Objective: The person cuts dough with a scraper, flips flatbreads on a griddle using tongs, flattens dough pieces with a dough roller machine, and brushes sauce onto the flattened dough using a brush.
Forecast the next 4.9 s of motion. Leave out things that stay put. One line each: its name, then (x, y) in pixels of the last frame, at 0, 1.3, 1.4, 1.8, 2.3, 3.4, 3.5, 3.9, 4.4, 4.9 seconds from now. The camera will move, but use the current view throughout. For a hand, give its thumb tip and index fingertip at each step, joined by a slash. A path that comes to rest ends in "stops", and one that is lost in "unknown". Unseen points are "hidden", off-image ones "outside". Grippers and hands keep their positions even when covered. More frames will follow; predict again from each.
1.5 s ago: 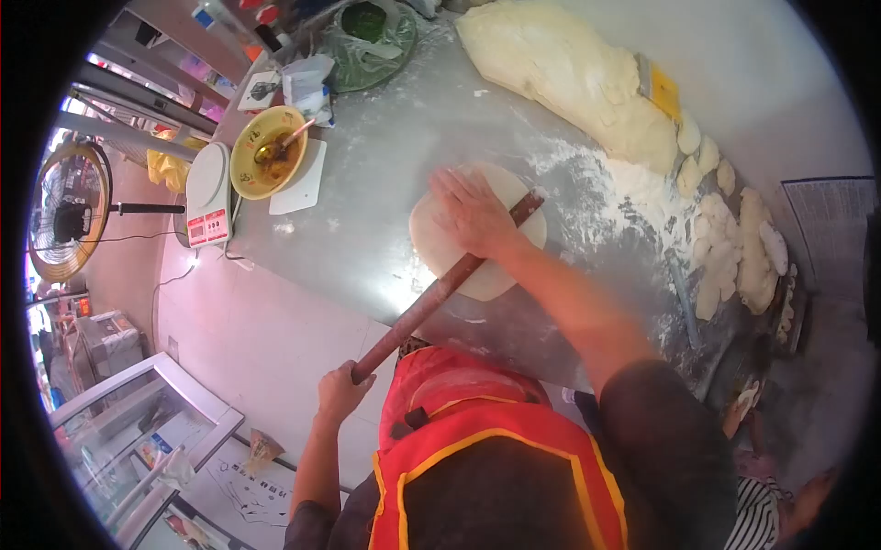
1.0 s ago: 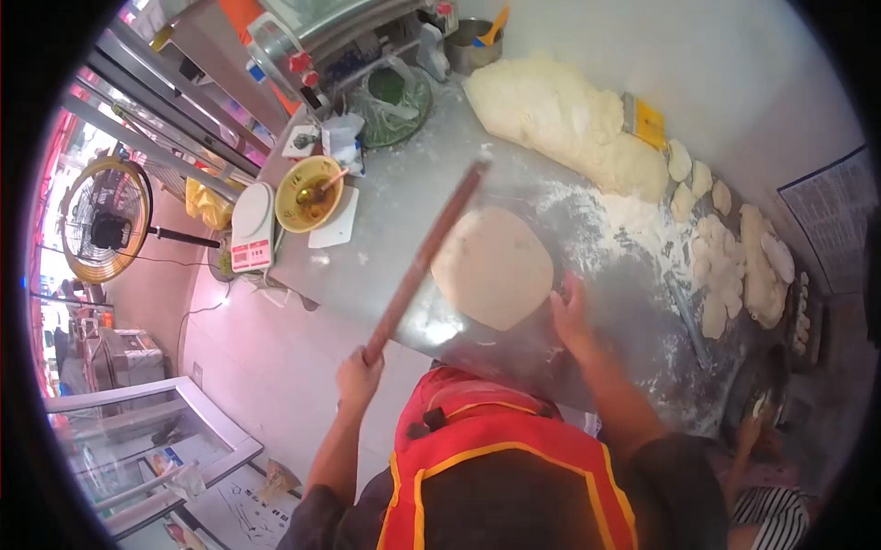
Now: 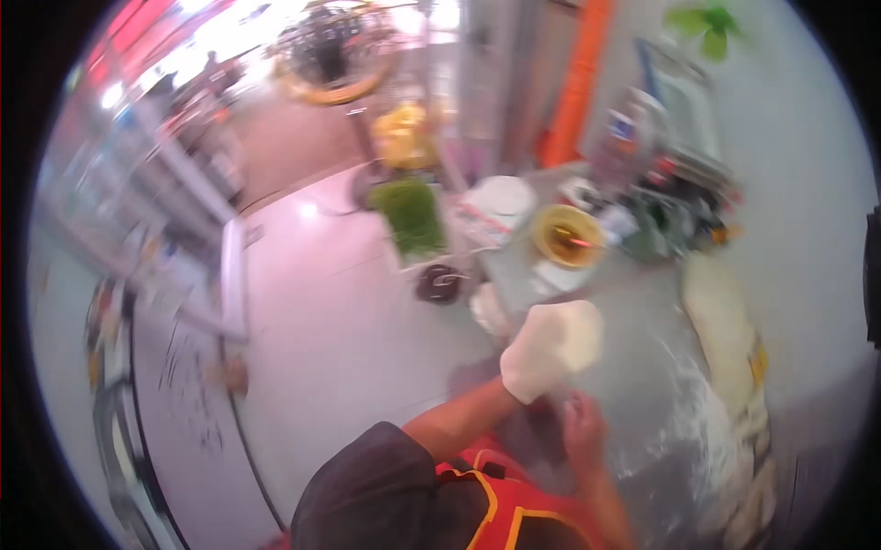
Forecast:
round rolled dough sheet: (552, 348) (117, 447) (119, 446) (119, 446) hidden hidden hidden hidden hidden hidden
yellow dough scraper: (758, 364) (758, 364) (758, 364) (758, 364) (758, 364) (758, 364) (758, 364) (758, 359) (755, 446) (683, 477)
left hand: (583, 356)/(591, 336) (112, 431)/(110, 431) (118, 423)/(113, 421) (258, 474)/(264, 458) (400, 461)/(413, 444) (691, 406)/(702, 389) (694, 406)/(704, 390) (708, 403)/(720, 388) (732, 398)/(746, 386) (734, 408)/(745, 398)
right hand: (570, 407)/(575, 394) (263, 474)/(266, 468) (273, 477)/(277, 472) (373, 508)/(381, 505) (524, 531)/(528, 526) (751, 423)/(755, 419) (758, 409)/(760, 407) (764, 365)/(760, 368) (752, 461)/(753, 457) (703, 487)/(700, 487)

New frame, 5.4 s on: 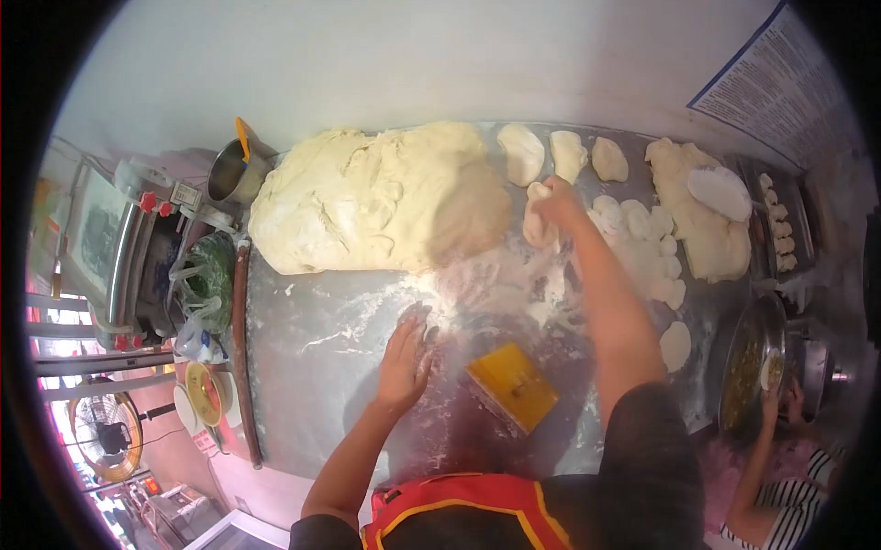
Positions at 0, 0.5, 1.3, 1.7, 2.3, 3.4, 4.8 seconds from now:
yellow dough scraper: (511, 389) (511, 389) (511, 389) (511, 389) (511, 389) (511, 389) (490, 301)
small dough piece: (540, 216) (370, 352) (322, 370) (321, 369) (322, 370) (322, 372) (288, 348)
larger oval dough piece: (520, 153) (520, 153) (391, 290) (376, 341) stops
small dough piece: (567, 155) (567, 155) (567, 155) (568, 154) (394, 256) (335, 301) (335, 301)
small dough piece: (610, 159) (610, 159) (610, 159) (610, 159) (610, 159) (472, 313) (405, 417)
left hand: (430, 355)/(423, 322) (376, 362)/(365, 338) (314, 366)/(317, 357) (311, 366)/(314, 358) (312, 369)/(314, 361) (311, 373)/(314, 366) (382, 425)/(364, 403)
right hand: (532, 204)/(543, 188) (509, 190)/(524, 184) (403, 276)/(402, 262) (558, 163)/(579, 157) (383, 257)/(377, 225) (477, 307)/(483, 291) (514, 355)/(515, 329)

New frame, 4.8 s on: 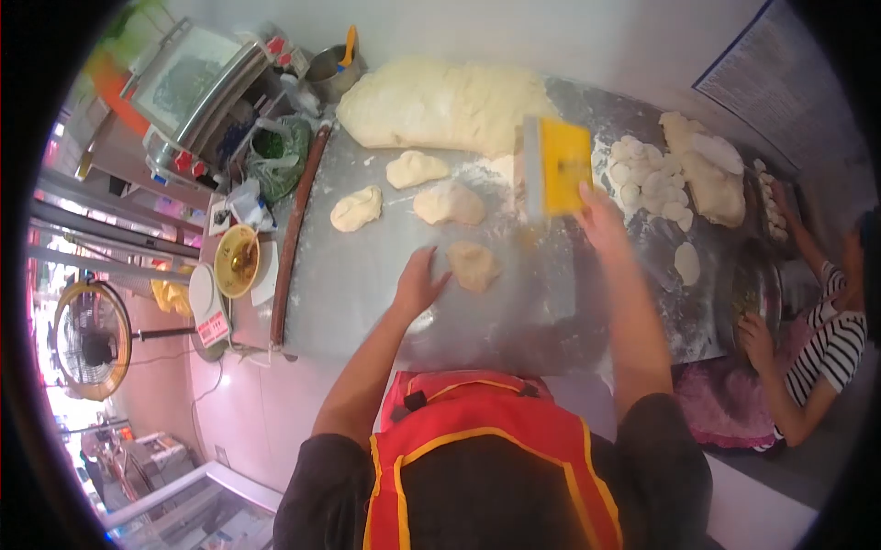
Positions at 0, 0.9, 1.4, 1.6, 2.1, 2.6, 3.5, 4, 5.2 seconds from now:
yellow dough scraper: (556, 168) (528, 120) stops
larger oval dough piece: (449, 205) (449, 205) (449, 205) (449, 205) (449, 205) (449, 205) (475, 261) (479, 274) (473, 280)
small dough piece: (416, 169) (416, 169) (416, 169) (416, 169) (416, 169) (416, 169) (416, 169) (416, 169) (471, 210)
small dough piece: (472, 265) (417, 283) (470, 282) (473, 277) (484, 266) (421, 297) (397, 288) stops
left hand: (448, 273)/(434, 249) (423, 305)/(401, 267) (467, 299)/(463, 267) (476, 280)/(475, 254) (465, 257)/(457, 235) (406, 295)/(394, 284) (477, 255)/(473, 228) (474, 276)/(473, 250) (473, 206)/(472, 183)
right hand: (581, 190)/(578, 182) (499, 321)/(488, 291) (479, 288)/(487, 262) (476, 274)/(484, 249) (495, 254)/(503, 229) (470, 265)/(478, 242) (471, 255)/(482, 229) (481, 276)/(486, 249) (466, 202)/(478, 179)

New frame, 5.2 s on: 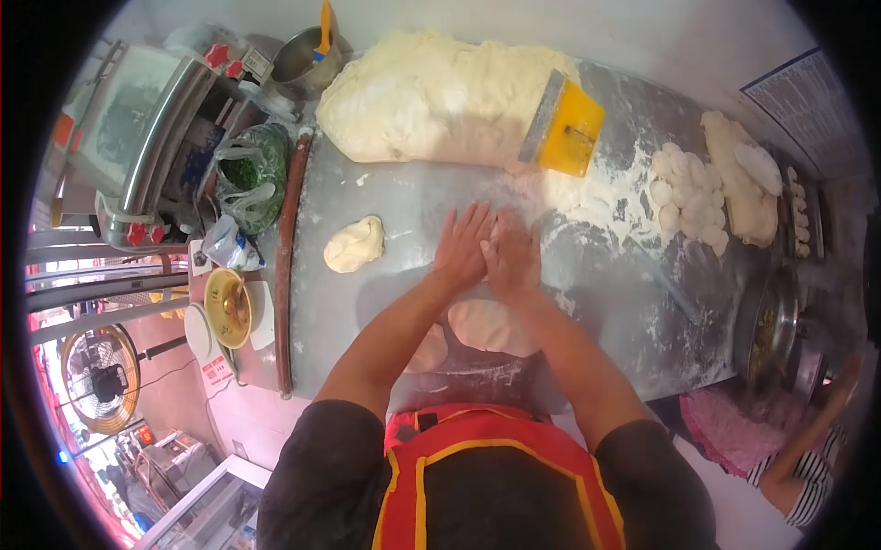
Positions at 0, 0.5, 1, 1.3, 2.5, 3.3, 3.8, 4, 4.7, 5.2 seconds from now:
small dough piece: (354, 243) (354, 243) (367, 243) (502, 274) (517, 260) hidden hidden hidden hidden hidden
small dough piece: (490, 239) (494, 243) (422, 193) (422, 193) (422, 193) (422, 193) hidden hidden hidden hidden
left hand: (496, 245)/(494, 214) (462, 249)/(447, 231) (375, 265)/(353, 236) (498, 292)/(495, 257) (449, 315)/(434, 294) (329, 386)/(366, 352) (202, 465)/(201, 451) (201, 477)/(199, 465) (283, 498)/(286, 500) (157, 463)/(158, 460)
right hand: (488, 244)/(502, 212) (519, 265)/(534, 243) (508, 289)/(519, 264) (567, 300)/(579, 278) (516, 259)/(531, 244) (447, 309)/(452, 287) (196, 448)/(179, 440) (196, 454)/(182, 449) (183, 455)/(180, 453) (157, 434)/(153, 429)

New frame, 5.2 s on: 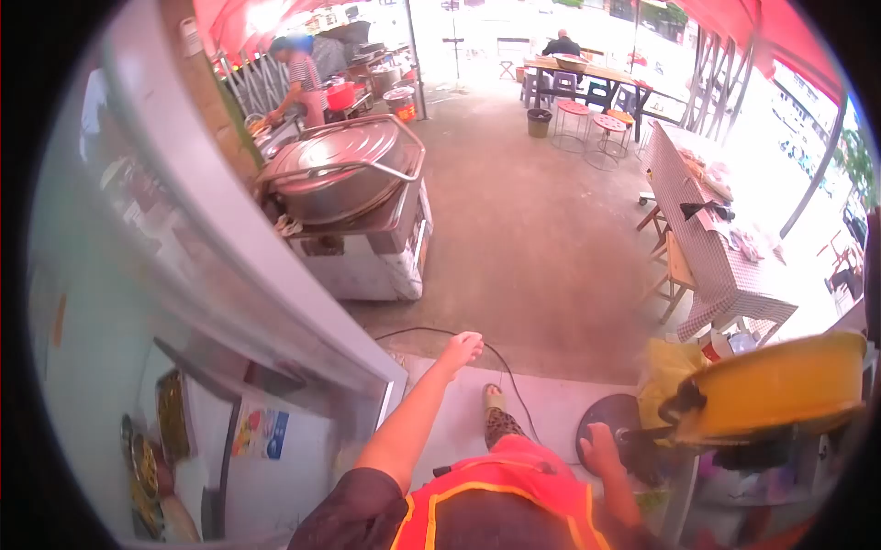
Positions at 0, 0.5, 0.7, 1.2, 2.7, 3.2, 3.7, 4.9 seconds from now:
left hand: (474, 337)/(478, 341) (439, 251)/(439, 257) (461, 202)/(459, 207) (467, 130)/(469, 135) (387, 99)/(387, 104) (371, 108)/(372, 113) (348, 117)/(349, 121) (365, 154)/(365, 159)
right hand: (583, 441)/(591, 426) (578, 306)/(586, 298) (568, 273)/(573, 270) (548, 177)/(553, 178) (420, 96)/(422, 97) (421, 113)/(421, 114) (380, 112)/(380, 114) (370, 107)/(371, 108)

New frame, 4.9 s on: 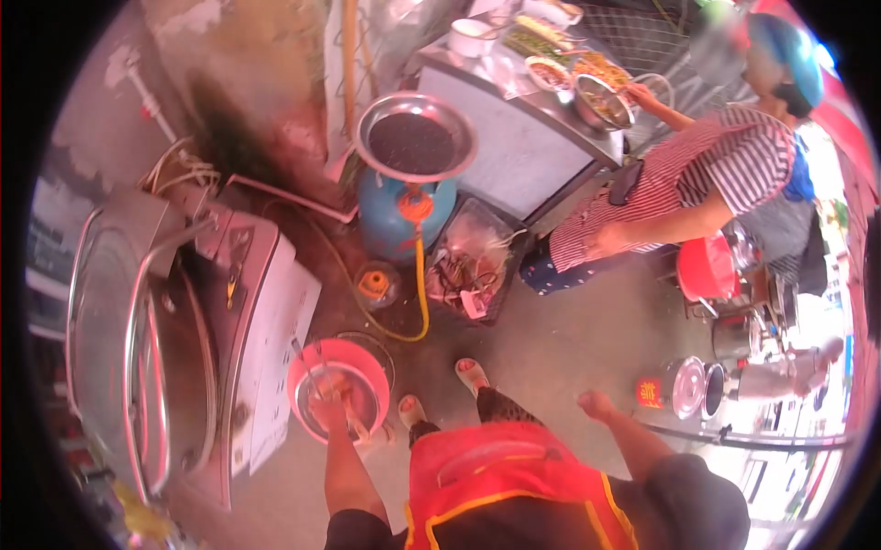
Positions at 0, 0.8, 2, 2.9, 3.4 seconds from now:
metal tongs: (319, 385) (308, 401) outside (244, 543) (419, 540)
left hand: (336, 395)/(311, 395) (311, 399)/(290, 398) outside outside (161, 507)/(149, 496)
right hand: (577, 403)/(578, 401) (545, 478)/(547, 470) outside outside outside

